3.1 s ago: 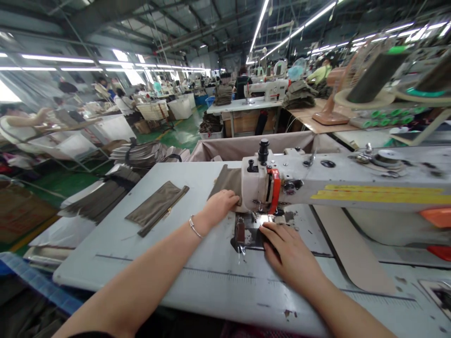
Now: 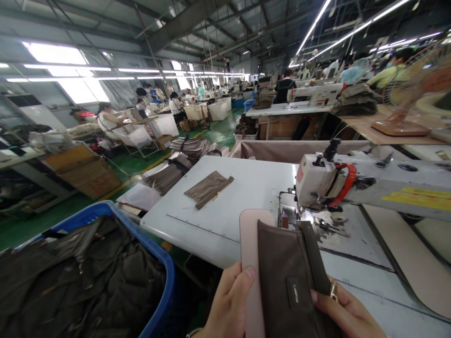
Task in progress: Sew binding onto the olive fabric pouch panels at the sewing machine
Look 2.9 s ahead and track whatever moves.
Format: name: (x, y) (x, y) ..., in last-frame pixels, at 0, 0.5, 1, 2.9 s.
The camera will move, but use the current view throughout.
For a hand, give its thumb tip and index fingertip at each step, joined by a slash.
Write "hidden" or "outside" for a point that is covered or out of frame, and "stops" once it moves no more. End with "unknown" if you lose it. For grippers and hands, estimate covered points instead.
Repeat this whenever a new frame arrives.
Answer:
olive zip pouch with beige panel: (282, 277) (278, 278) (289, 277) (269, 277)
left hand: (249, 266)/(254, 261) (259, 270)/(269, 269) (278, 282)/(284, 281) (222, 215)/(227, 210)

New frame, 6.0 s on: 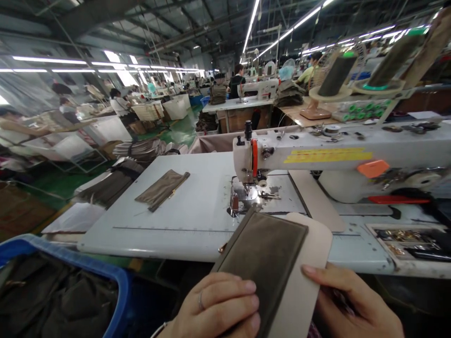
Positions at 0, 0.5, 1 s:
olive zip pouch with beige panel: (273, 263) (271, 261) (242, 263)
pink thread snips: (340, 300) (333, 292) (301, 260)
left hand: (247, 332)/(264, 328) (239, 320)/(257, 320) (230, 280)/(238, 258)
right hand: (314, 285)/(308, 275) (307, 281)/(303, 271) (291, 272)/(288, 232)

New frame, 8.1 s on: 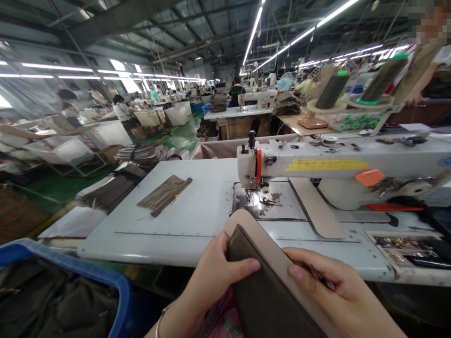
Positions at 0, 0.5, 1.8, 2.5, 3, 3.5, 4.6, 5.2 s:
olive zip pouch with beige panel: (268, 286) (259, 288) (264, 289) (256, 280) (249, 267) (256, 277) (260, 280) (255, 274)
pink thread snips: (319, 276) (281, 268) (277, 268) (283, 281) (311, 275) (344, 268) (271, 248) (295, 286)
left hand: (264, 265)/(252, 238) (259, 261)/(253, 239) (265, 264)/(258, 242) (259, 258)/(253, 239) (239, 241)/(229, 235) (240, 242)/(233, 231) (256, 255)/(256, 239) (237, 237)/(234, 231)
right hand: (292, 272)/(274, 251) (291, 279)/(276, 253) (290, 273)/(272, 258) (282, 278)/(270, 270) (285, 304)/(301, 329) (322, 261)/(305, 273) (281, 257)/(268, 244) (304, 296)/(301, 284)

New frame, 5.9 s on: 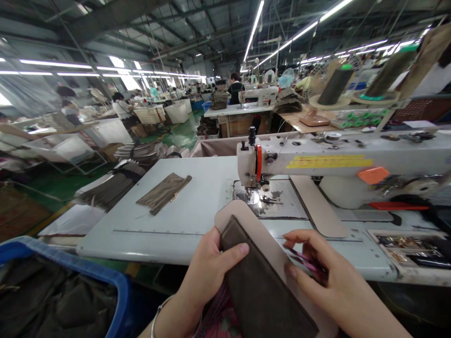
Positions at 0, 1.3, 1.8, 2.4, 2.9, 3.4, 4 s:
olive zip pouch with beige panel: (266, 277) (266, 287) (261, 284) (263, 286) (258, 284) (253, 279) (251, 283)
pink thread snips: (306, 264) (290, 260) (307, 278) (303, 287) (300, 295) (302, 301) (294, 308)
left hand: (249, 244)/(246, 232) (256, 246)/(257, 246) (255, 245)/(253, 243) (249, 243)/(248, 243) (248, 243)/(247, 241) (242, 239)/(240, 236) (245, 242)/(246, 235)
right hand: (296, 265)/(288, 243) (267, 270)/(259, 259) (285, 274)/(282, 273) (312, 257)/(323, 272) (293, 292)/(289, 297) (281, 296)/(270, 294) (286, 314)/(278, 318)

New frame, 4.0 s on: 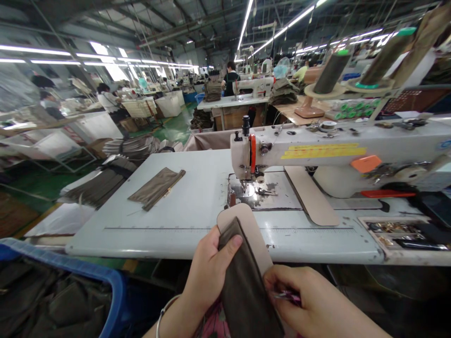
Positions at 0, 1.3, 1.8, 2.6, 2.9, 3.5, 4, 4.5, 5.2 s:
olive zip pouch with beige panel: (247, 274) (255, 275) (250, 275) (228, 259) (232, 247) (236, 230) (238, 224) stops
pink thread snips: (289, 296) (323, 247) (282, 266) (287, 216) (293, 207) stops
left hand: (240, 235)/(242, 228) (242, 240)/(243, 235) (246, 241)/(243, 240) (223, 217)/(227, 210) (240, 211)/(242, 209) (243, 209)/(248, 201) (241, 202)/(246, 194) (241, 200)/(245, 194) (243, 195)/(242, 190)
right hand: (281, 302)/(273, 306) (288, 252)/(296, 259) (260, 263)/(251, 253) (286, 220)/(287, 209) (266, 244)/(242, 233) (267, 223)/(248, 213) (264, 212)/(248, 205) (265, 210)/(248, 204) (259, 210)/(248, 201)

